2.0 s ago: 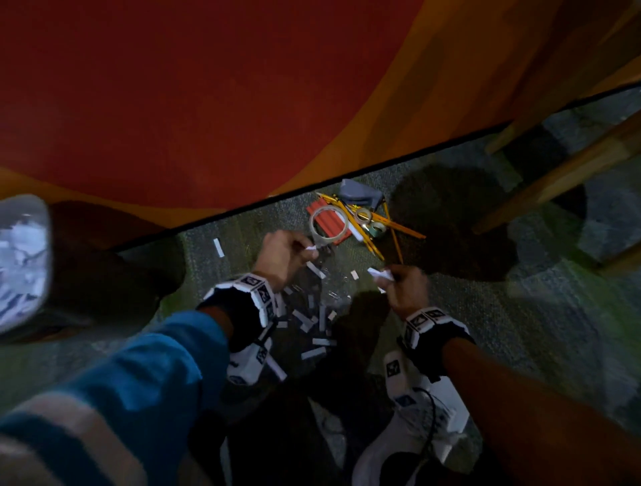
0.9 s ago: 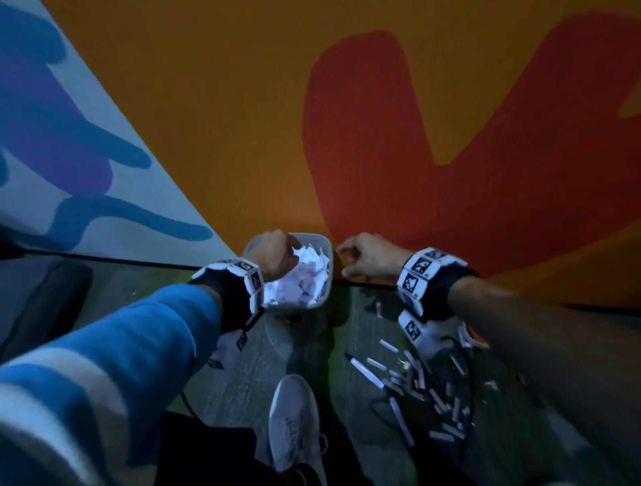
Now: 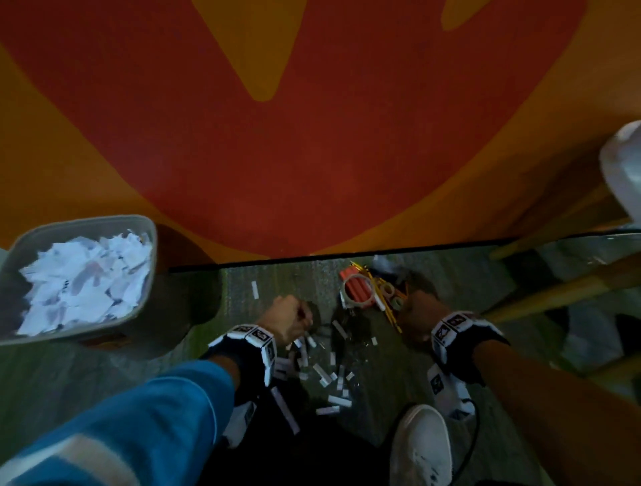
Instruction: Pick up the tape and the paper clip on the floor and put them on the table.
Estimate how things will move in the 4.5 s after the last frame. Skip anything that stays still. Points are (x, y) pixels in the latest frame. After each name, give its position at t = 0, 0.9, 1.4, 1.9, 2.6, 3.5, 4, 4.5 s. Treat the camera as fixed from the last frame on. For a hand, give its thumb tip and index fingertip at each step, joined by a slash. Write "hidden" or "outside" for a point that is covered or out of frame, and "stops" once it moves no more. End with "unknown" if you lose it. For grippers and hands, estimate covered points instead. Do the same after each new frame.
large roll of clear tape: (359, 290) (321, 306) (305, 304) stops
left hand: (301, 322)/(308, 330) (301, 321)/(313, 304) (307, 321)/(300, 312) (305, 322)/(302, 307) (289, 291)/(287, 280) (187, 258)/(201, 261) outside/(22, 279) (180, 274)/(199, 280)
right hand: (404, 321)/(410, 320) (379, 308)/(383, 311) (345, 322)/(340, 308) (341, 305)/(339, 298) (346, 289)/(347, 295) (263, 248)/(259, 253) (94, 253)/(96, 266) (271, 271)/(289, 277)

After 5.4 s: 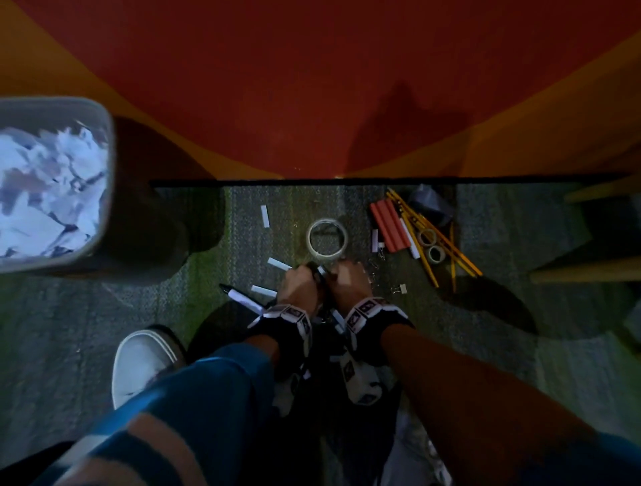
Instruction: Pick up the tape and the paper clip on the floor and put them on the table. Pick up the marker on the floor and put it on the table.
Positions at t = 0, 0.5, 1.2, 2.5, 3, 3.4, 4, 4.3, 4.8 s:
strip of staples: (324, 273) (383, 207) hidden hidden hidden hidden hidden hidden hidden
strip of staples: hidden hidden hidden hidden hidden hidden hidden (377, 316) (600, 233)
left hand: (316, 281)/(308, 281) (341, 211)/(325, 214) unknown
right hand: (322, 274)/(331, 286) (403, 215)/(402, 217) unknown

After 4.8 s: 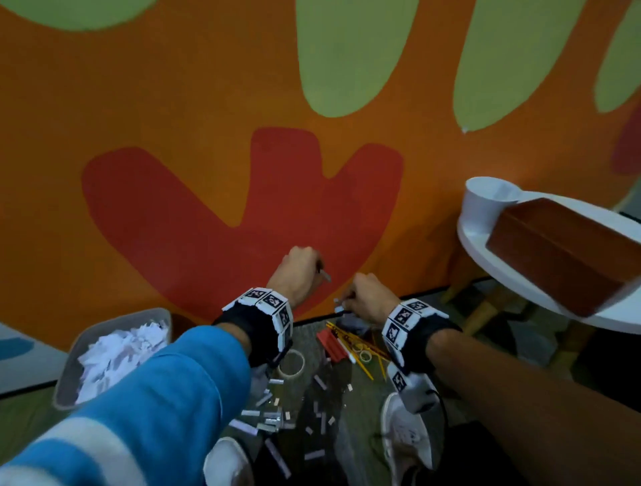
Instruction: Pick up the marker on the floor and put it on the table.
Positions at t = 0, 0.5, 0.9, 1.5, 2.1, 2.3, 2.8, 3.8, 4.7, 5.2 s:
strip of staples: (324, 275) (375, 204) (510, 195) hidden hidden hidden hidden hidden hidden hidden
strip of staples: (340, 308) (400, 225) (553, 199) hidden hidden hidden hidden hidden hidden hidden
strip of staples: hidden hidden hidden hidden hidden hidden hidden (336, 278) (532, 200) hidden
left hand: (322, 277)/(324, 274) (370, 204)/(370, 198) (501, 199)/(504, 186) (503, 213)/(508, 203) (311, 313)/(314, 317) (295, 359)/(300, 362) (313, 405)/(320, 398) (330, 283)/(332, 281) (517, 202)/(528, 201) (458, 215)/(461, 211)
right hand: (345, 302)/(344, 306) (414, 212)/(407, 214) (575, 203)/(564, 193) (564, 214)/(556, 206) (347, 328)/(347, 333) (335, 361)/(337, 363) (324, 417)/(328, 415) (351, 280)/(351, 279) (593, 211)/(585, 204) (512, 206)/(507, 204)

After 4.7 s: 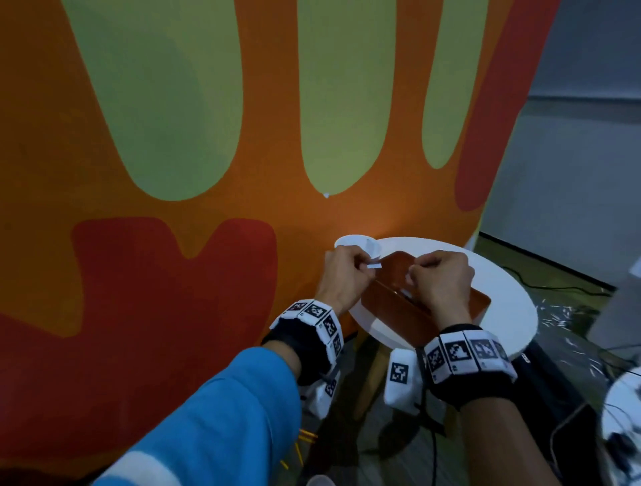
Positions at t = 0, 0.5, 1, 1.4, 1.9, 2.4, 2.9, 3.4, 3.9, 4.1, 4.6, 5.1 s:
large roll of clear tape: (183, 482) (183, 482) (183, 482) (183, 482) (185, 473) (197, 360) (334, 237) (409, 290) hidden hidden hidden hidden
strip of staples: outside outside outside outside outside (230, 350) (393, 258) hidden hidden hidden hidden hidden
left hand: (362, 269)/(371, 267) (313, 289)/(316, 284) (164, 430)/(168, 431) (171, 485)/(174, 485) outside (192, 375)/(191, 372) (321, 258)/(321, 259) (386, 290)/(401, 280) (301, 298)/(302, 299) (233, 357)/(236, 363) (192, 473)/(199, 476) (215, 484)/(213, 482)
right hand: (421, 270)/(414, 265) (357, 275)/(353, 273) (206, 439)/(205, 446) unknown

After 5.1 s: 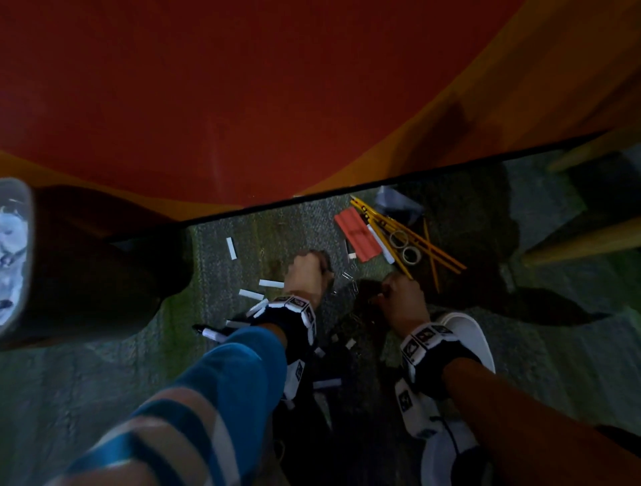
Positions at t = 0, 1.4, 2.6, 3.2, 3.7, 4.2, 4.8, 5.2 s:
metal paper clip: hidden hidden hidden hidden hidden (369, 321) (352, 324) (342, 326)

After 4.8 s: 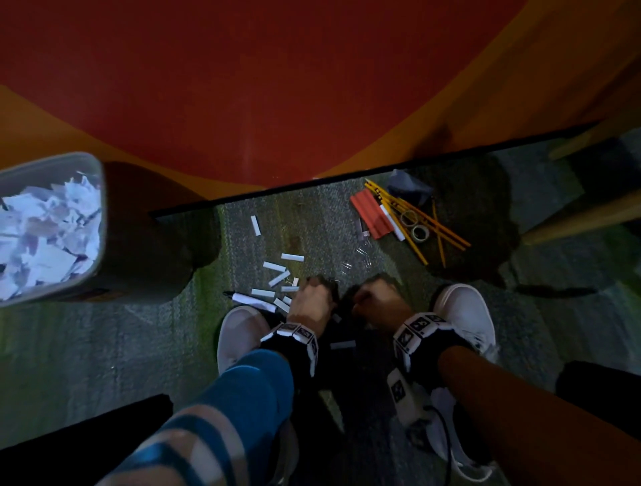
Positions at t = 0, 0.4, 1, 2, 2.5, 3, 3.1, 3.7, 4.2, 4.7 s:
short strip of staples: hidden hidden hidden hidden hidden hidden hidden hidden (334, 317) (393, 115)
strip of staples: (343, 345) (343, 345) (343, 345) (343, 345) (343, 345) (343, 345) (343, 345) (343, 345) (349, 337) (463, 153)
right hand: (356, 314)/(356, 308) (355, 298)/(359, 295) (364, 299)/(366, 295) unknown

